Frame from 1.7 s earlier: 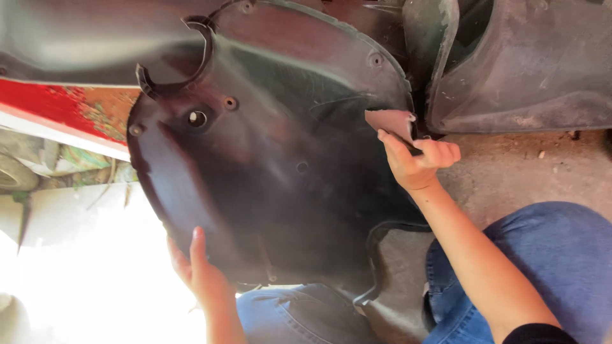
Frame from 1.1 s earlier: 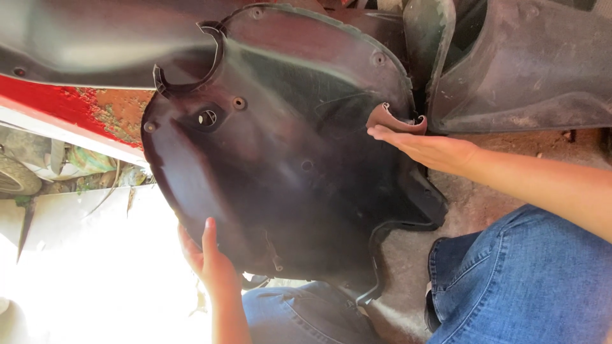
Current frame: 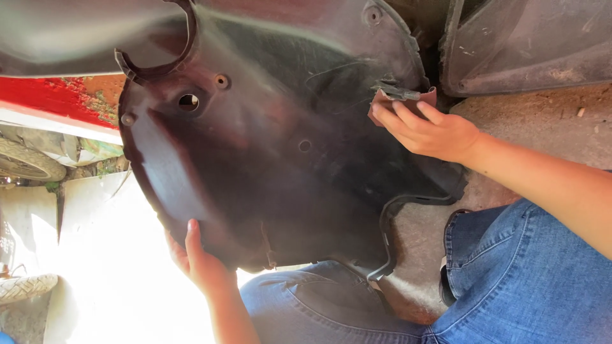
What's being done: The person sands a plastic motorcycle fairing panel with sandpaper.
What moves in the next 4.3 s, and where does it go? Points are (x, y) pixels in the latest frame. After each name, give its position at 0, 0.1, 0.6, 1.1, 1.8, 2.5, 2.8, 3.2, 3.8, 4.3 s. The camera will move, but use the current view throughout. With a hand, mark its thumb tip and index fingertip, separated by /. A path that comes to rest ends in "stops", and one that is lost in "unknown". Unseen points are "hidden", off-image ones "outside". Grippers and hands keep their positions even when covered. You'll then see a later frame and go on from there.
reddish-brown sandpaper sheet: (402, 105) (402, 105) (386, 112) (372, 103) (371, 99) (382, 105) (384, 108) (391, 103) (387, 97) (371, 112)
right hand: (398, 115)/(376, 105) (395, 122)/(375, 109) (382, 121)/(361, 113) (382, 125)/(365, 90) (383, 120)/(373, 81) (389, 130)/(382, 90) (397, 134)/(385, 96) (411, 129)/(393, 96) (398, 129)/(385, 90) (389, 129)/(373, 98)

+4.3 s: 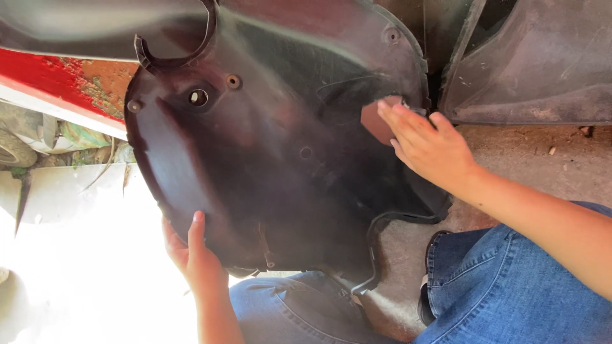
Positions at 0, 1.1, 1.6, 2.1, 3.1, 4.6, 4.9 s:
reddish-brown sandpaper sheet: (382, 119) (385, 112) (383, 108) (384, 111) (380, 132) (346, 104) (334, 97)
right hand: (396, 138)/(385, 106) (397, 132)/(393, 96) (394, 125)/(390, 93) (396, 128)/(385, 96) (395, 138)/(375, 112) (346, 130)/(335, 98) (343, 121)/(325, 95)

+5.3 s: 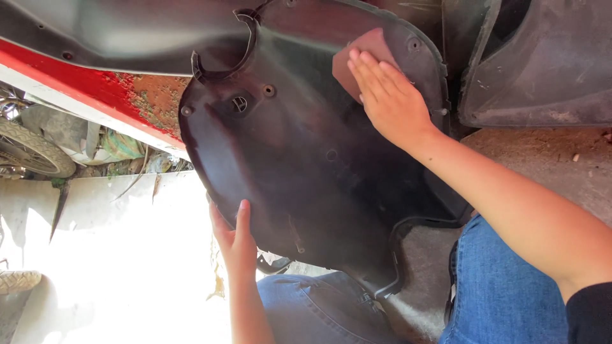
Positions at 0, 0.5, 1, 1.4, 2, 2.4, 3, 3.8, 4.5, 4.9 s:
reddish-brown sandpaper sheet: (363, 65) (365, 83) (345, 123) (338, 116) (379, 69) (384, 87) (390, 81) (359, 96) (267, 179) (274, 176)
left hand: (243, 202)/(222, 187) (244, 209)/(214, 202) (235, 216)/(206, 210) (235, 215)/(207, 204) (243, 209)/(216, 195) (241, 209)/(224, 195) (239, 213)/(220, 198) (239, 213)/(221, 199) (243, 207)/(224, 193) (230, 212)/(215, 198)
right hand: (365, 91)/(355, 59) (375, 109)/(360, 81) (366, 137)/(340, 118) (349, 133)/(334, 108) (377, 94)/(378, 57) (378, 127)/(383, 80) (365, 124)/(378, 73) (346, 134)/(345, 88) (279, 194)/(265, 160) (278, 205)/(274, 163)

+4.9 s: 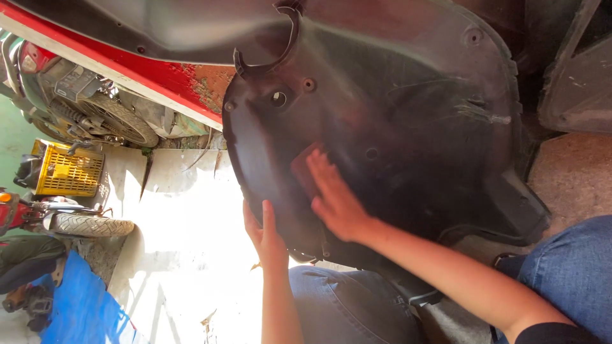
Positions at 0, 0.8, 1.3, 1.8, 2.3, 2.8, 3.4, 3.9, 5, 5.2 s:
black plastic fairing panel: (367, 143) (367, 150) (368, 151) (366, 147) (367, 147) (368, 156) (367, 154) (368, 156) (366, 153) (365, 151)
reddish-brown sandpaper sheet: (310, 172) (296, 198) (287, 200) (317, 177) (309, 200) (300, 218) (301, 212) (285, 216) (275, 196) (313, 145)
left hand: (266, 203)/(255, 187) (237, 220)/(258, 196) (239, 220)/(258, 196) (239, 217)/(255, 199) (243, 212)/(250, 194) (217, 198)/(232, 178) (213, 210)/(222, 190) (215, 211)/(233, 189) stops
right hand: (311, 202)/(312, 159) (303, 210)/(289, 172) (291, 226)/(271, 191) (314, 190)/(306, 157) (315, 228)/(298, 185) (300, 243)/(293, 198) (306, 228)/(300, 186) (294, 234)/(279, 189) (274, 219)/(265, 175) (308, 157)/(315, 122)

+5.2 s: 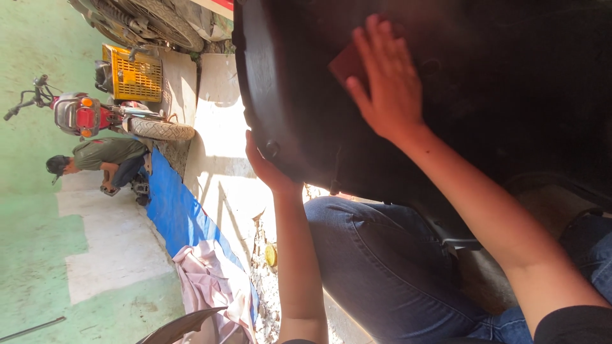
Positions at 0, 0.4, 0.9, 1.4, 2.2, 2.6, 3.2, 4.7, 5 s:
black plastic fairing panel: (427, 72) (429, 73) (432, 67) (425, 70) (429, 73) (428, 71) (423, 74) (419, 55) (416, 57)
reddish-brown sandpaper sheet: (358, 62) (368, 64) (371, 54) (325, 99) (392, 72) (420, 65) (383, 95) (398, 111) (413, 88)
left hand: (249, 137)/(265, 112) (250, 139)/(268, 116) (272, 146)/(262, 128) (251, 139)/(267, 114) (257, 141)/(273, 117) (257, 140)/(274, 121) (257, 141)/(274, 123) (270, 123)/(261, 117) (271, 124)/(260, 113)
right hand: (351, 78)/(363, 29) (354, 89)/(365, 38) (355, 75)/(373, 21) (316, 130)/(313, 76) (374, 93)/(400, 41) (398, 90)/(414, 43) (389, 113)/(382, 79) (383, 148)/(376, 105) (385, 119)/(395, 74)

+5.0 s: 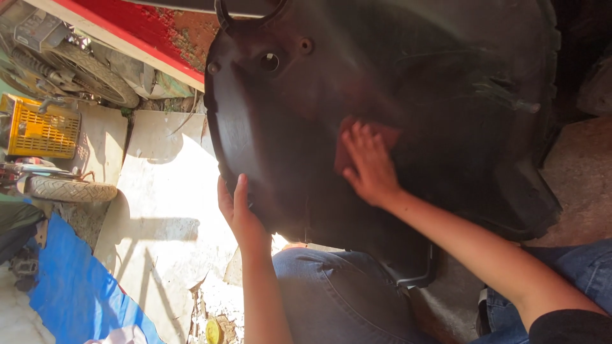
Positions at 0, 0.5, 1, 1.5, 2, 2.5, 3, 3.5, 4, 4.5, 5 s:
reddish-brown sandpaper sheet: (363, 145) (360, 153) (377, 146) (420, 114) (408, 110) (390, 151) (385, 145) (423, 128) (337, 191) (350, 187) (342, 191)
right hand: (342, 170)/(348, 133) (344, 170)/(342, 142) (361, 165)/(361, 136) (393, 130)/(402, 101) (381, 126)/(390, 95) (374, 161)/(383, 132) (368, 164)/(372, 132) (397, 143)/(413, 114) (328, 210)/(326, 176) (339, 202)/(339, 173) (333, 205)/(329, 175)

